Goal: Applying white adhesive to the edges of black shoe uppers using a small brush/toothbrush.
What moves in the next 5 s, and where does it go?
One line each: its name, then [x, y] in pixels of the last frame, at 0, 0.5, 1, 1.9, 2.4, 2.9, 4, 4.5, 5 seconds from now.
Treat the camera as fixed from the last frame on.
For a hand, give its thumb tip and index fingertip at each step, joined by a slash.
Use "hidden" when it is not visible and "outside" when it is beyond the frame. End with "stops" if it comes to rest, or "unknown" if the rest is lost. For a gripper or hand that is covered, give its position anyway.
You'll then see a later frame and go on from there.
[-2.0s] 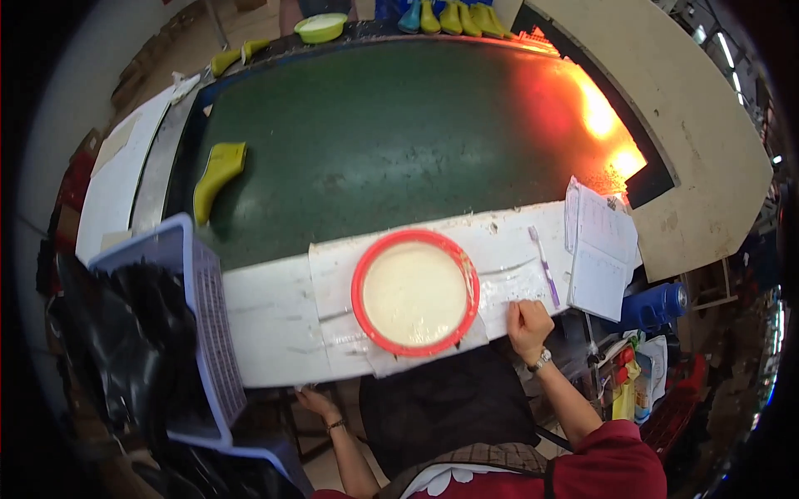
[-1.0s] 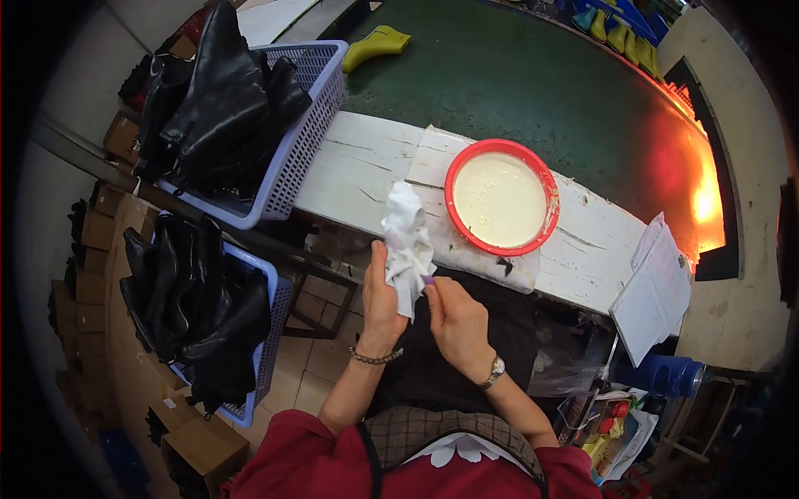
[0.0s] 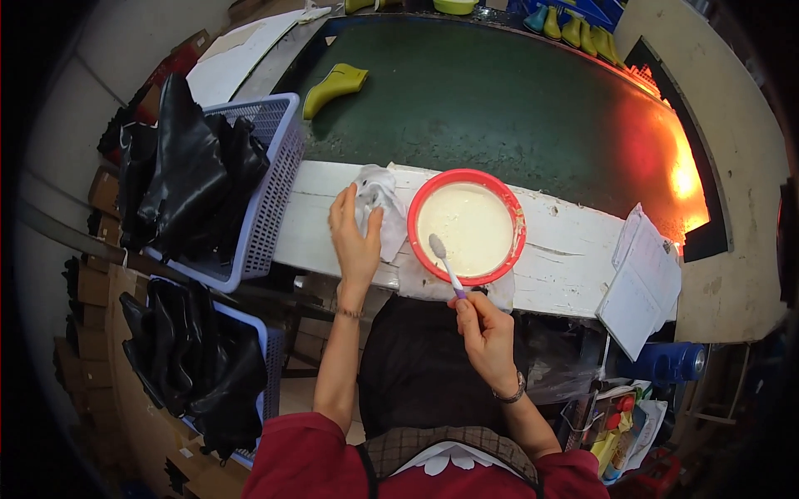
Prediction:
white and purple toothbrush: [451, 273] [451, 280] [449, 284] [482, 297] [481, 310] [485, 299] [422, 289] [472, 252] [442, 258]
left hand: [374, 207]/[352, 185] [429, 259]/[400, 216] [420, 256]/[395, 238] [399, 250]/[398, 243] [435, 280]/[439, 274] [356, 251]/[355, 252] [402, 279]/[405, 281] [326, 257]/[327, 267] [421, 257]/[416, 242]
right hand: [461, 300]/[452, 305] [464, 305]/[448, 327] [455, 311]/[458, 314] [497, 319]/[478, 339] [494, 331]/[491, 330] [497, 324]/[503, 315] [442, 323]/[447, 307] [488, 285]/[496, 272] [454, 295]/[453, 284]

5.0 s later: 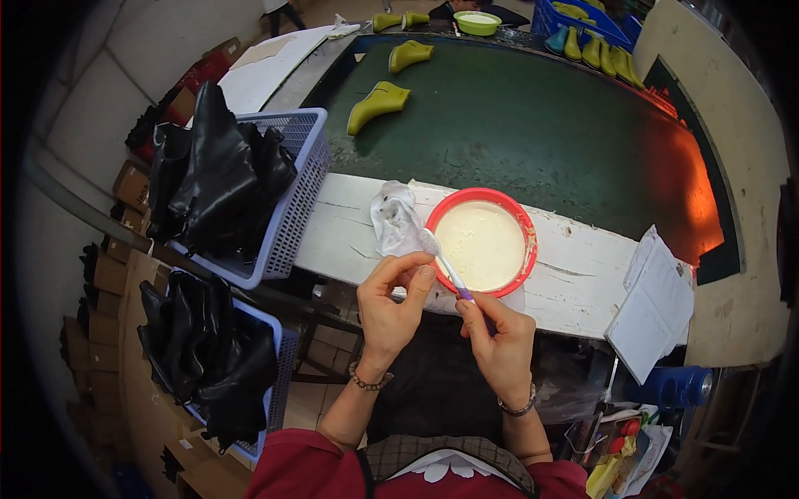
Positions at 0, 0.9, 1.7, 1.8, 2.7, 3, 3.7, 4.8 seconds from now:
white and purple toothbrush: [451, 272] [438, 257] [427, 263] [425, 263] [580, 262] [564, 258] [568, 230] [531, 265]
black shoe upper: [212, 171] [212, 171] [212, 171] [212, 171] [227, 154] [218, 155] [372, 254] [417, 319]
left hand: [431, 269]/[427, 256] [314, 238]/[315, 247] [363, 242]/[364, 237] [378, 246]/[377, 237] [247, 133]/[227, 116] [218, 145]/[189, 134] [355, 225]/[372, 225] [427, 318]/[427, 298]
right hand: [460, 307]/[460, 297] [449, 289]/[448, 280] [439, 289]/[417, 291] [436, 290]/[416, 290] [563, 264]/[561, 268] [551, 267]/[548, 271] [553, 253]/[550, 246] [542, 278]/[545, 269]

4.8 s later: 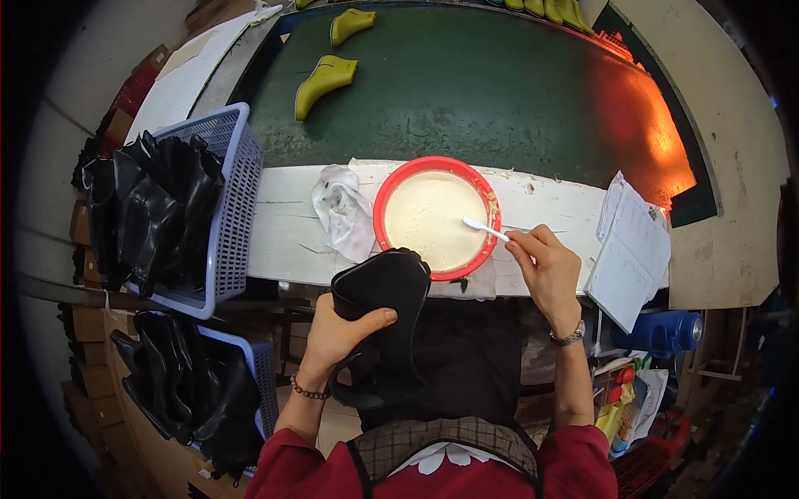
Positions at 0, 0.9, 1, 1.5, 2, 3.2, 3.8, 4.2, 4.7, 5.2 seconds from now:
white and purple toothbrush: [497, 233] [464, 244] [460, 240] [463, 247] [389, 183] [470, 248] [493, 218] [481, 180] [483, 194] [495, 223]
black shoe upper: [385, 312] [394, 310] [388, 305] [367, 280] [351, 263] [346, 209] [372, 236] [414, 267] [404, 267] [385, 229]
left hand: [394, 312]/[390, 289] [406, 307]/[404, 281] [401, 306]/[401, 278] [375, 273]/[376, 249] [355, 265]/[355, 244] [379, 282]/[299, 200] [377, 326]/[320, 230] [391, 351]/[374, 257] [384, 353]/[364, 262] [390, 316]/[340, 224]
right hand: [511, 246]/[513, 236] [481, 243]/[480, 225] [475, 245]/[475, 226] [471, 250]/[474, 237] [408, 187]/[408, 173] [448, 256]/[448, 216] [506, 224]/[509, 215] [496, 191]/[502, 176] [496, 204]/[501, 194] [508, 224]/[509, 216]

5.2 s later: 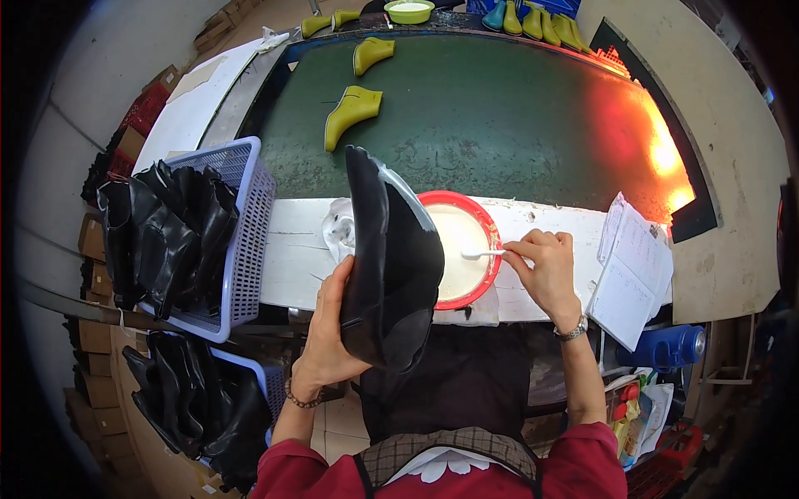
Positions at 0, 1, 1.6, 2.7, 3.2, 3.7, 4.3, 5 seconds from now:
white and purple toothbrush: [496, 252] [486, 254] [481, 264] [492, 252] [462, 259] [487, 259] [428, 263] [470, 266]
black shoe upper: [391, 262] [389, 224] [334, 187] [314, 259] [376, 316] [373, 316] [425, 355] [399, 350]
left hand: [397, 342]/[349, 258] [405, 295]/[340, 233] [392, 253]/[315, 217] [304, 342]/[299, 274] [305, 361]/[331, 292] [288, 375]/[328, 309] [325, 380]/[391, 329] [287, 375]/[331, 300]
right hand: [508, 253]/[509, 245] [500, 258]/[504, 244] [498, 270]/[502, 252] [504, 256]/[508, 251] [487, 256]/[487, 241] [504, 258]/[504, 246] [450, 260]/[446, 246] [482, 266]/[481, 254]

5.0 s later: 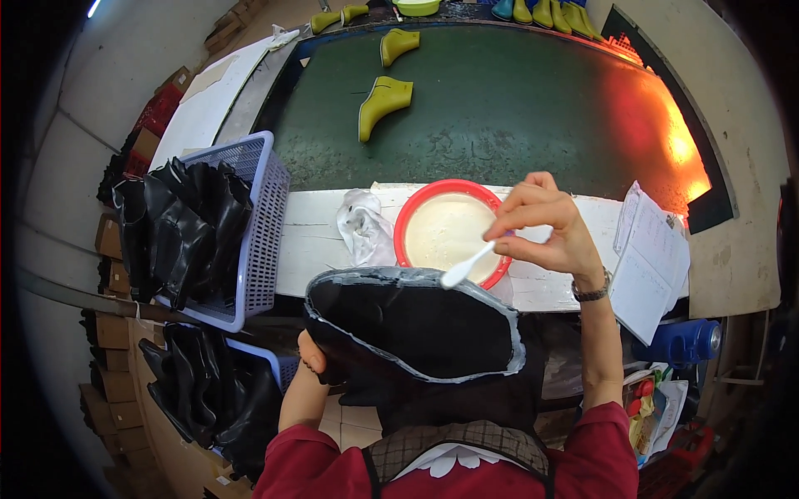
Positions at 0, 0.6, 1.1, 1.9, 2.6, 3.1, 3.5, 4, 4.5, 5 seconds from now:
white and purple toothbrush: [481, 253] [498, 240] [561, 202] [562, 202] [549, 206] [510, 232] [511, 233] [481, 246] [466, 212] [521, 177]
black shoe upper: [409, 339] [370, 289] [330, 149] [340, 126] stops
black shoe upper: [180, 242] [180, 242] [180, 242] [180, 242] [165, 222] [355, 284] [408, 306] [390, 294] [385, 230] [420, 199]
left hand: [297, 364]/[341, 289] [283, 331]/[345, 283] [336, 157]/[318, 134] [320, 166]/[309, 141] [159, 203]/[115, 192] [351, 284]/[333, 266] [409, 297]/[405, 273] [392, 282]/[386, 258] [374, 214]/[358, 190] [431, 304]/[348, 195]
right hand: [493, 253]/[491, 241] [504, 246]/[505, 233] [556, 215]/[550, 217] [561, 214]/[555, 211] [549, 219]/[544, 216] [525, 239]/[525, 230] [524, 242]/[525, 234] [493, 252]/[493, 237] [438, 260]/[441, 228] [448, 176]/[469, 215]

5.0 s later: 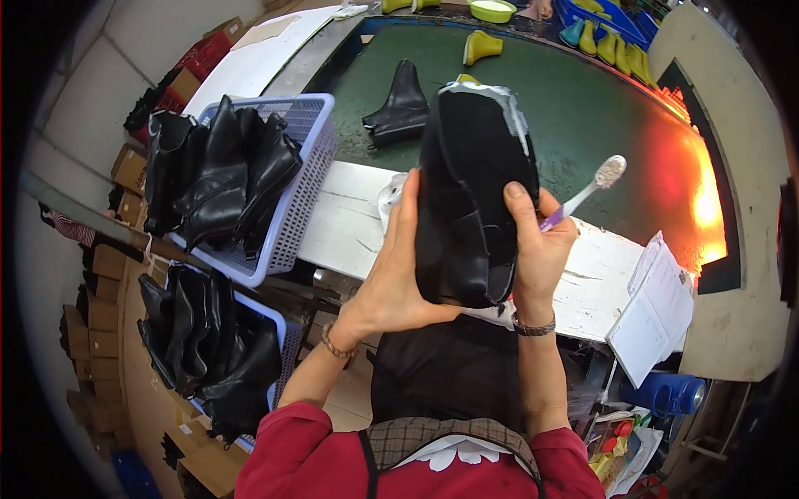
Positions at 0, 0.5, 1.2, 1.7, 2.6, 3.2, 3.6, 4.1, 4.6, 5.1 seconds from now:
white and purple toothbrush: [576, 201] [542, 260] [558, 224] [532, 262] [501, 289] [543, 247] [540, 280] [517, 256] [505, 258] [582, 193]
black shoe upper: [474, 197] [440, 221] [458, 229] [451, 201] [447, 166] [398, 257] [384, 273] [441, 317] [470, 321] [439, 243]
left hand: [463, 300]/[413, 176] [401, 275]/[382, 215] [430, 292]/[399, 230] [439, 267]/[394, 212] [428, 225]/[394, 190] [346, 261]/[360, 249] [337, 257]/[335, 229] [389, 282]/[404, 269] [422, 309]/[440, 299] [389, 272]/[403, 255]
right hand: [511, 183]/[520, 224] [549, 265]/[553, 258] [565, 235]/[570, 222] [548, 269]/[554, 255] [519, 299]/[522, 290] [551, 254]/[556, 242] [550, 283]/[555, 270] [530, 263]/[532, 244] [520, 263]/[522, 245] [587, 205]/[583, 200]

